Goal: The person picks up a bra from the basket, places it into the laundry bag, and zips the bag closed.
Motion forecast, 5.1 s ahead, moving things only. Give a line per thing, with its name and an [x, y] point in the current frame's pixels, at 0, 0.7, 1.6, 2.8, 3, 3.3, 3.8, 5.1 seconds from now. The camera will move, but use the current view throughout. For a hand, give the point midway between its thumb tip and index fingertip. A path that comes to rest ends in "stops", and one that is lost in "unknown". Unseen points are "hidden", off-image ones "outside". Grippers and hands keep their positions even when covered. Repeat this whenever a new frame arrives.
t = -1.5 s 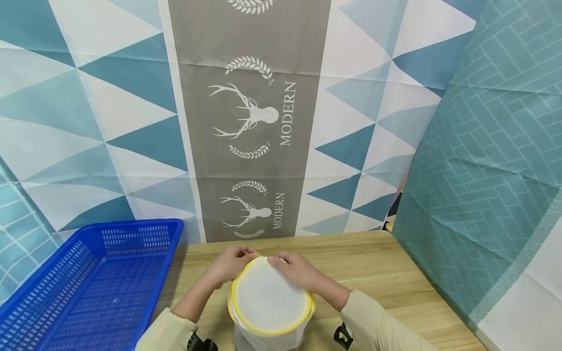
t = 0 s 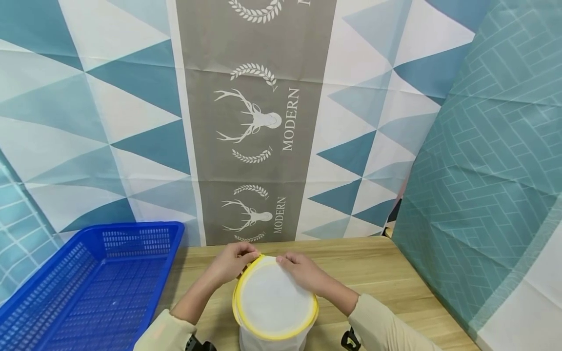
right hand: [272, 265] [264, 258] [265, 265] stops

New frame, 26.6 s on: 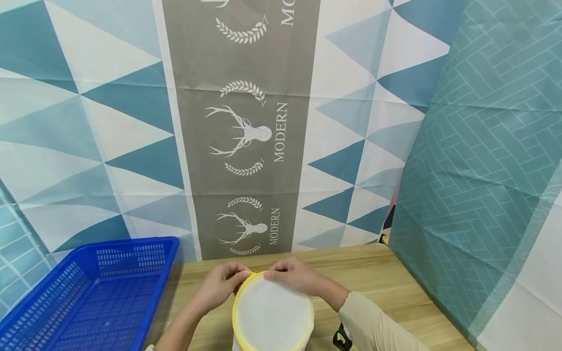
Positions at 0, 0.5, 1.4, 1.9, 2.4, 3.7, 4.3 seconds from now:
white mesh laundry bag with yellow zipper: [273, 315] [268, 314] [271, 314] [272, 313] [271, 314] [268, 315] [261, 315]

